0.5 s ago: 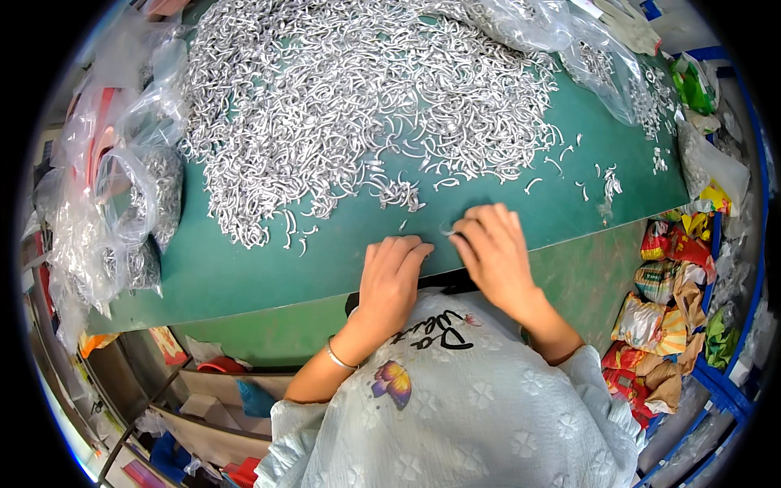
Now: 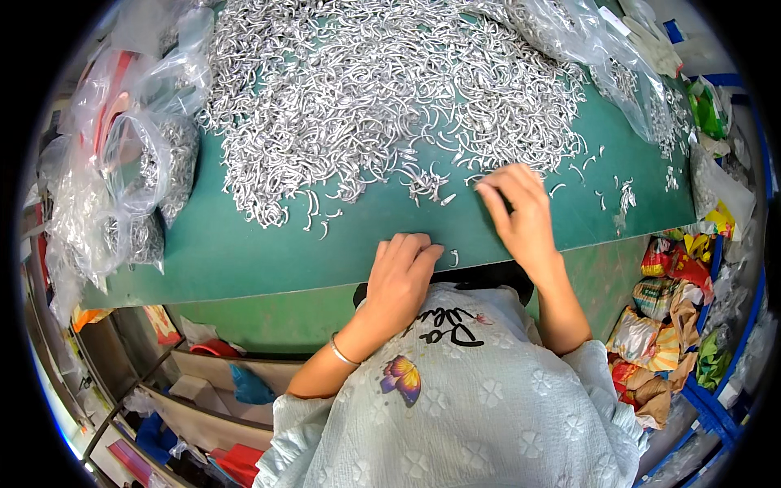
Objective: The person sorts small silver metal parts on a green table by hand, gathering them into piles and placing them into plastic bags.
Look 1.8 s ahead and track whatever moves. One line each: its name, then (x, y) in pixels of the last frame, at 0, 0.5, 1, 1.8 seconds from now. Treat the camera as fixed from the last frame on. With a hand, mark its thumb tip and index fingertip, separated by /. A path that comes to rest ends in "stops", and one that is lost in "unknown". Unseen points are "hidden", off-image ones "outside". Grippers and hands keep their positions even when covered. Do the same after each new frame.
small curved silver metal part: (455, 257) (443, 247) hidden hidden
small curved silver metal part: (473, 179) (457, 202) hidden hidden
small bunch of silver metal parts: (627, 196) (627, 196) (625, 190) (605, 161)
left hand: (431, 260)/(442, 245) (442, 262)/(456, 244) (389, 246)/(397, 235) (383, 246)/(392, 238)
right hand: (477, 192)/(482, 188) (454, 211)/(463, 193) (608, 202)/(621, 195) (599, 167)/(602, 159)

